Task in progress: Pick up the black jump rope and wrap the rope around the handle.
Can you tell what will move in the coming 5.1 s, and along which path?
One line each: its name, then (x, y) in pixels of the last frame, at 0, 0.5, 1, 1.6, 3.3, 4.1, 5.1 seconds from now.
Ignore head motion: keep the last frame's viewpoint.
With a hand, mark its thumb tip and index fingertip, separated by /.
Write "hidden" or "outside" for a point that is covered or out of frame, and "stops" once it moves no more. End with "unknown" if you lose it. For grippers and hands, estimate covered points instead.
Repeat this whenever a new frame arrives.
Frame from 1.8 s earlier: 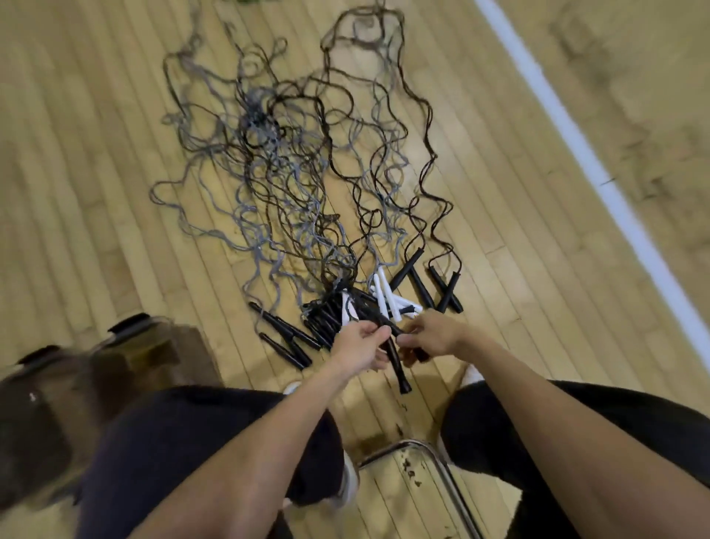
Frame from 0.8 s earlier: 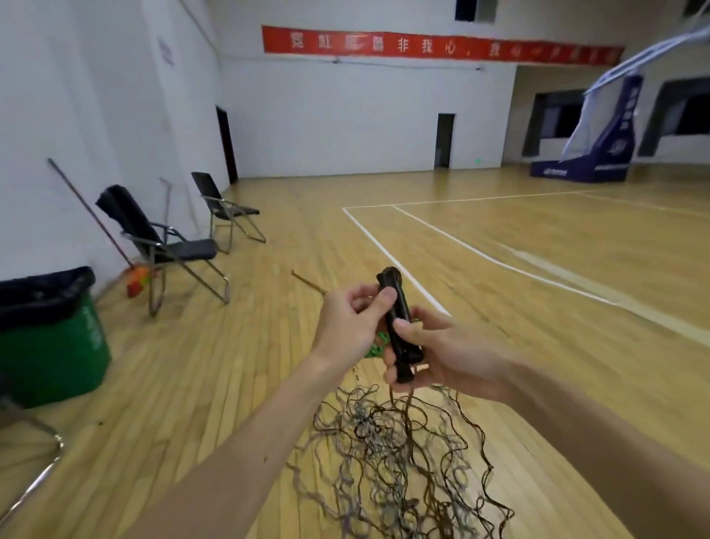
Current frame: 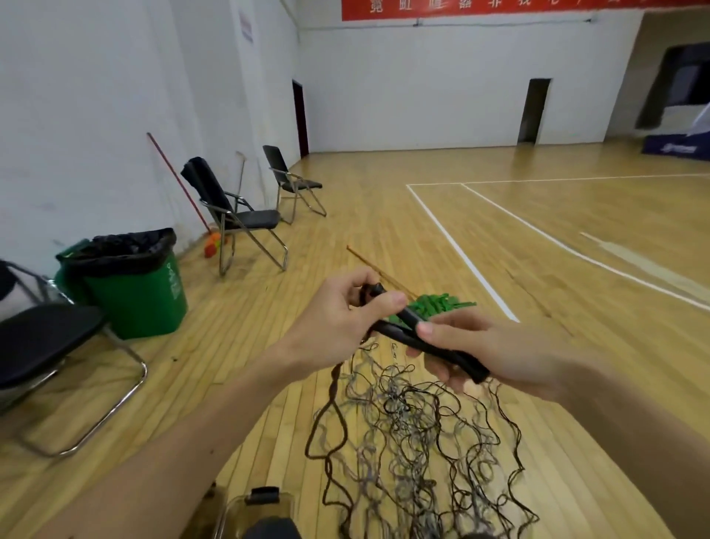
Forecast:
black jump rope: (416, 333) (410, 378) (400, 377) (376, 392) (389, 434) (380, 411) (433, 376)
left hand: (399, 293)/(380, 309) (353, 396)/(335, 396) (377, 339)/(397, 307) (374, 346)/(367, 369) (368, 418)/(365, 419) (379, 371)/(375, 356) (386, 424)/(366, 444)
right hand: (406, 324)/(405, 359) (406, 404)/(426, 410) (392, 387)/(385, 404) (363, 416)/(385, 433) (379, 451)/(404, 461) (371, 438)/(364, 375) (420, 389)/(418, 380)

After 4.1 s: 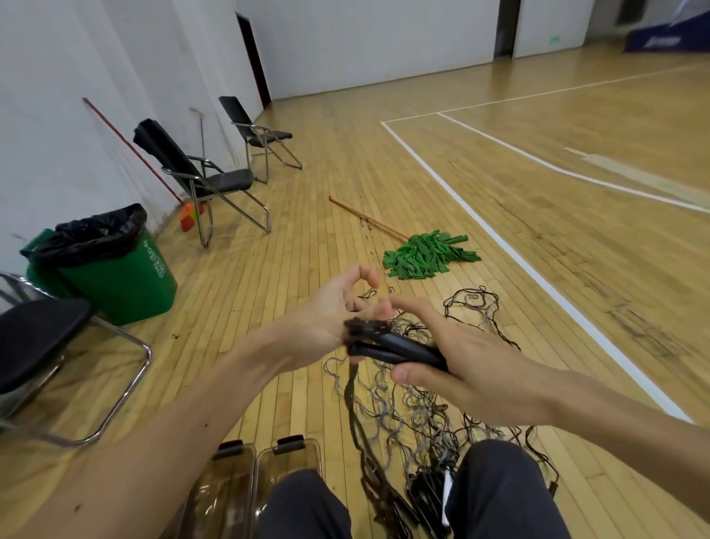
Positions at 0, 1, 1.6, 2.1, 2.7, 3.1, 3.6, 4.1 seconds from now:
black jump rope: (397, 348) (446, 305) (403, 369) (410, 313) (424, 282) (423, 302) (408, 360) (399, 379)
left hand: (389, 308)/(382, 294) (403, 360)/(385, 383) (400, 310)/(402, 315) (391, 296)/(408, 300) (397, 302)/(401, 320) (399, 332)/(383, 348) (406, 363)/(394, 358) (446, 348)/(425, 338)
right hand: (393, 377)/(375, 314) (433, 321)/(430, 312) (399, 391)/(393, 385) (403, 342)/(396, 334) (408, 305)/(420, 319) (408, 319)/(420, 334) (396, 380)/(425, 386) (393, 402)/(400, 397)

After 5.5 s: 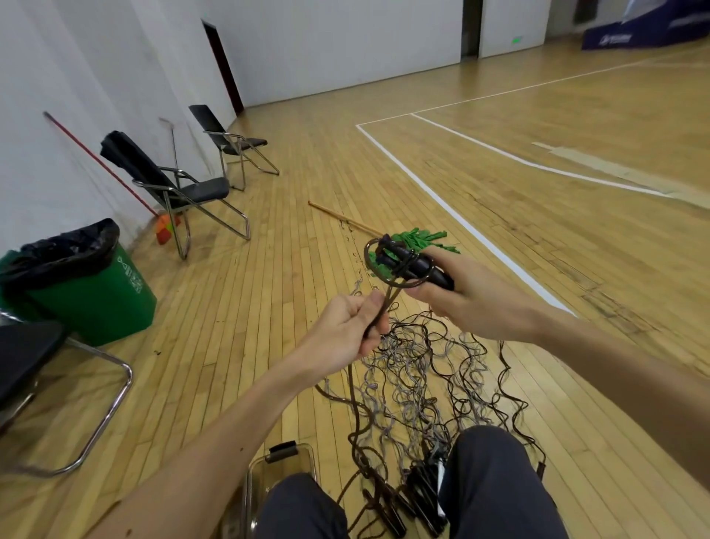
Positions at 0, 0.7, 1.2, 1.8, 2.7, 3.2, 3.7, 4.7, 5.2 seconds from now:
black jump rope: (413, 264) (418, 291) (386, 326) (393, 296) (397, 264) (420, 286) (391, 326) (351, 389) (336, 358)
left hand: (385, 289)/(390, 331) (381, 318)/(376, 329) (400, 275)/(402, 274) (382, 280)/(377, 286) (379, 304)/(389, 330) (371, 348)/(359, 370) (378, 353)/(372, 348) (364, 334)/(358, 334) (353, 305)/(343, 339)
right hand: (404, 286)/(406, 283) (415, 299)/(423, 296) (385, 330)/(382, 310) (383, 317)/(374, 288) (386, 279)/(398, 280) (412, 307)/(416, 309) (390, 347)/(405, 353) (362, 413)/(373, 407) (345, 388)/(368, 387)

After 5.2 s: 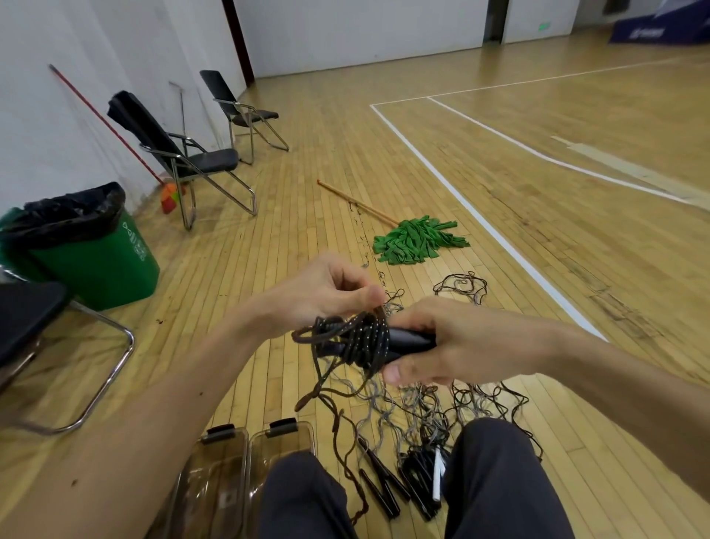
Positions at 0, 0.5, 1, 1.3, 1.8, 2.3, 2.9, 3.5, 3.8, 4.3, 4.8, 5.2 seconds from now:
black jump rope: (372, 341) (379, 302) (396, 280) (424, 266) (420, 314) (398, 369) (385, 383) (368, 304) (382, 278) (387, 275) (402, 294) (403, 326)
left hand: (396, 287)/(375, 322) (364, 307)/(359, 330) (386, 309)/(386, 340) (397, 334)/(385, 369) (402, 339)/(386, 342) (408, 325)/(397, 326) (405, 307)/(386, 328) (364, 308)/(363, 332) (377, 294)/(383, 334) (385, 331)/(386, 361) (382, 348)/(361, 371) (382, 335)/(374, 327)
right hand: (380, 374)/(406, 374) (391, 339)/(388, 343) (397, 304)/(411, 314) (422, 283)/(427, 284) (424, 330)/(426, 323) (414, 383)/(428, 382) (397, 402)/(431, 398) (391, 340)/(397, 346) (392, 307)/(397, 313) (398, 292)/(405, 302) (410, 306)/(418, 302) (415, 340)/(429, 346)

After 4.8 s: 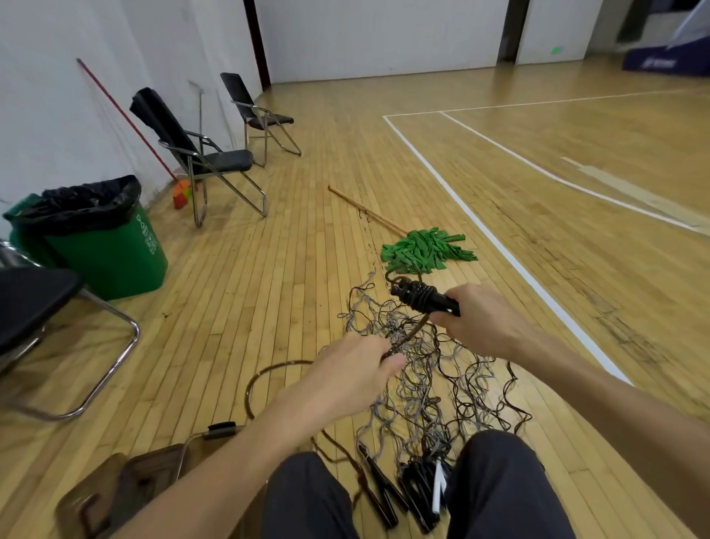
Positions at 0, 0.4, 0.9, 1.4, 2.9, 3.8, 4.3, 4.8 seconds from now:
black jump rope: (425, 299) (426, 330) (385, 409) (344, 429) (401, 351) (370, 452) (359, 420) (364, 364)
left hand: (405, 350)/(383, 372) (408, 337)/(398, 329) (381, 352)/(350, 336) (355, 370)/(311, 374) (386, 403)/(368, 425) (392, 384)/(363, 380) (369, 375)/(357, 375) (375, 386)/(372, 411)
right hand: (432, 312)/(439, 308) (435, 345)/(449, 352) (403, 416)/(431, 420) (364, 439)/(398, 438) (406, 365)/(421, 364) (394, 468)/(410, 473) (386, 448)/(398, 453) (385, 394)/(398, 401)

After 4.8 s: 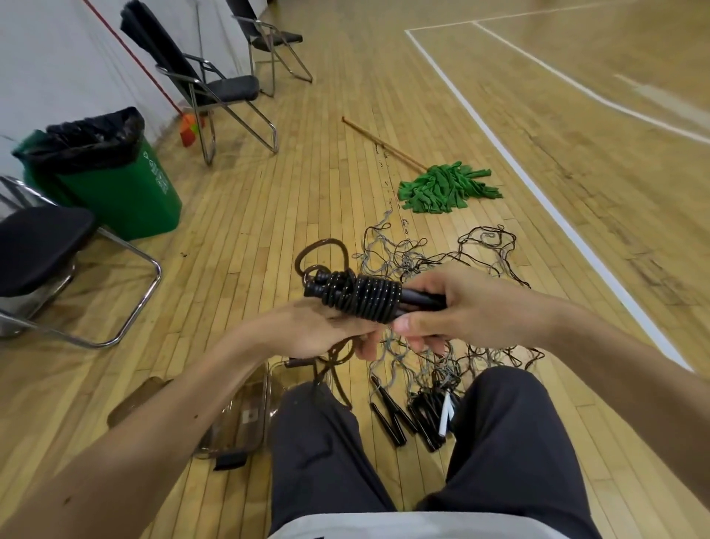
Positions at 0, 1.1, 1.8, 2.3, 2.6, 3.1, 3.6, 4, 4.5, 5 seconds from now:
black jump rope: (371, 298) (430, 254) (374, 331) (362, 331) (376, 298) (382, 294) (400, 234) (398, 279) (396, 374) (376, 417)
left hand: (383, 322)/(380, 346) (416, 337)/(411, 345) (412, 281)/(385, 272) (396, 265)/(384, 271) unknown
right hand: (392, 328)/(407, 336) (440, 273)/(452, 274) (396, 349)/(403, 338) (376, 345)/(418, 360) (391, 338)/(412, 342) (402, 323)/(404, 319) (410, 268)/(419, 279) (413, 308)/(428, 317) (421, 390)/(451, 390) (385, 421)/(428, 422)

